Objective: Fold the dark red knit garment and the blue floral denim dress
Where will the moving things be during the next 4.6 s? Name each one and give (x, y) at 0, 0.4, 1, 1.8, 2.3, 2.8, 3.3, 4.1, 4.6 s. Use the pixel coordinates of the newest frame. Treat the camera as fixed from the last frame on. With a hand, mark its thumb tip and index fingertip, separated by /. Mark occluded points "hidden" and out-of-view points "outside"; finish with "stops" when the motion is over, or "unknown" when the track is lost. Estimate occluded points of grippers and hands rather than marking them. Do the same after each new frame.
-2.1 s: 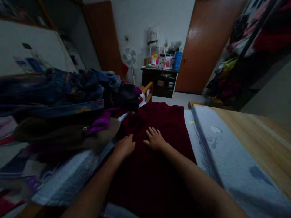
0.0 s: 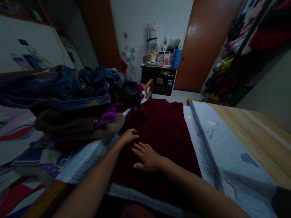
dark red knit garment: (156, 144) (154, 143) (156, 137) (156, 133) (158, 131) (158, 131) (159, 134) (158, 141) (158, 141)
left hand: (138, 136)/(138, 133) (138, 138)/(137, 133) (144, 135)/(142, 129) (161, 126)/(162, 117) (181, 131)/(181, 120) (192, 150)/(187, 136) (189, 139)/(190, 143) (169, 124)/(174, 131) (166, 122)/(170, 124)
right hand: (132, 168)/(131, 150) (164, 126)/(166, 119) (173, 112)/(176, 108) (171, 110)/(171, 107) (174, 105)/(171, 107) (178, 111)/(175, 105) (179, 115)/(180, 112) (186, 139)/(184, 133) (188, 139)/(184, 132)

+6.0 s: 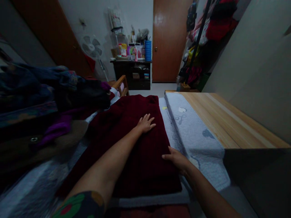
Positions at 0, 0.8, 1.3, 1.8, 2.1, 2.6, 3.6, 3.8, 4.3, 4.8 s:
left hand: (156, 125)/(154, 118) (160, 135)/(159, 127) (162, 137)/(163, 129) (163, 136)/(162, 129) (163, 134)/(164, 128) (159, 132)/(163, 133) (164, 147)/(165, 135) (165, 147)/(165, 136) (166, 163)/(166, 144) (155, 135)/(159, 135)
right hand: (162, 158)/(157, 147) (166, 158)/(166, 157) (163, 146)/(162, 135) (165, 141)/(164, 137) (168, 140)/(163, 138) (163, 143)/(158, 137) (168, 167)/(164, 159) (170, 161)/(165, 160) (153, 111)/(152, 107) (149, 114)/(151, 110)

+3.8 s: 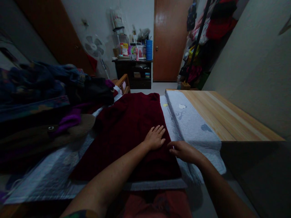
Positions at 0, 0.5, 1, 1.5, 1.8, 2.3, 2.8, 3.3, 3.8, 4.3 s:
dark red knit garment: (135, 133) (131, 134) (133, 128) (134, 127) (134, 126) (133, 124) (133, 127) (133, 124) stops
left hand: (165, 139)/(165, 130) (166, 153)/(166, 136) (156, 128)/(160, 128) (152, 112)/(153, 107) (158, 117)/(158, 111) (160, 120)/(158, 111) unknown
right hand: (170, 150)/(166, 149) (154, 107)/(153, 104) (150, 111)/(152, 106) (157, 106)/(156, 103) (154, 98)/(155, 97) (153, 95)/(153, 96) (154, 96)/(154, 97) (153, 97)/(154, 98) (155, 99)/(155, 98) (148, 103)/(150, 99)

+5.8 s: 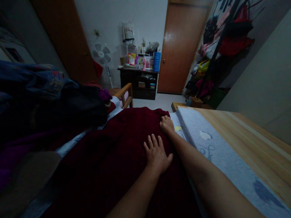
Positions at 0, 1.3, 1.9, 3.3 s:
dark red knit garment: (131, 161) (132, 174) (127, 192) (128, 206)
left hand: (172, 154)/(159, 136) (162, 151)/(159, 139) (163, 154)/(161, 141) outside
right hand: (161, 121)/(161, 120) (166, 151)/(167, 141) outside/(170, 191) outside

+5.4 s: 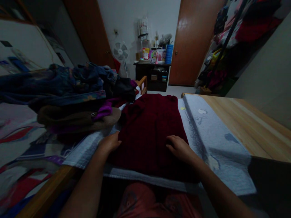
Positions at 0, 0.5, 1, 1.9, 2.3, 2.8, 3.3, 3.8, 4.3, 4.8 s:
dark red knit garment: (153, 132) (158, 132) (156, 132) (159, 129) stops
right hand: (168, 146)/(165, 140) (152, 131)/(150, 133) (154, 132)/(151, 132) (170, 118)/(163, 120) (171, 118)/(165, 117) (164, 134)/(160, 118) (181, 124)/(177, 116) (177, 122)/(174, 121) (166, 137)/(164, 120) (162, 134)/(153, 125)

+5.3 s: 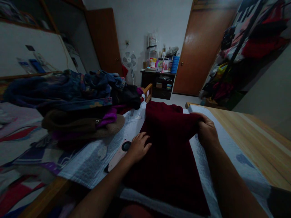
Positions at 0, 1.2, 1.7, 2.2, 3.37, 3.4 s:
dark red knit garment: (165, 145) (165, 142) (167, 139) (167, 138) (164, 134) (164, 133)
left hand: (150, 144)/(150, 138) (151, 140)/(152, 134) (157, 139)/(161, 134) (157, 126)/(159, 123) (155, 114)/(156, 106) (156, 114)/(157, 106)
right hand: (194, 122)/(191, 114) (180, 128)/(179, 125) (200, 114)/(199, 113) unknown

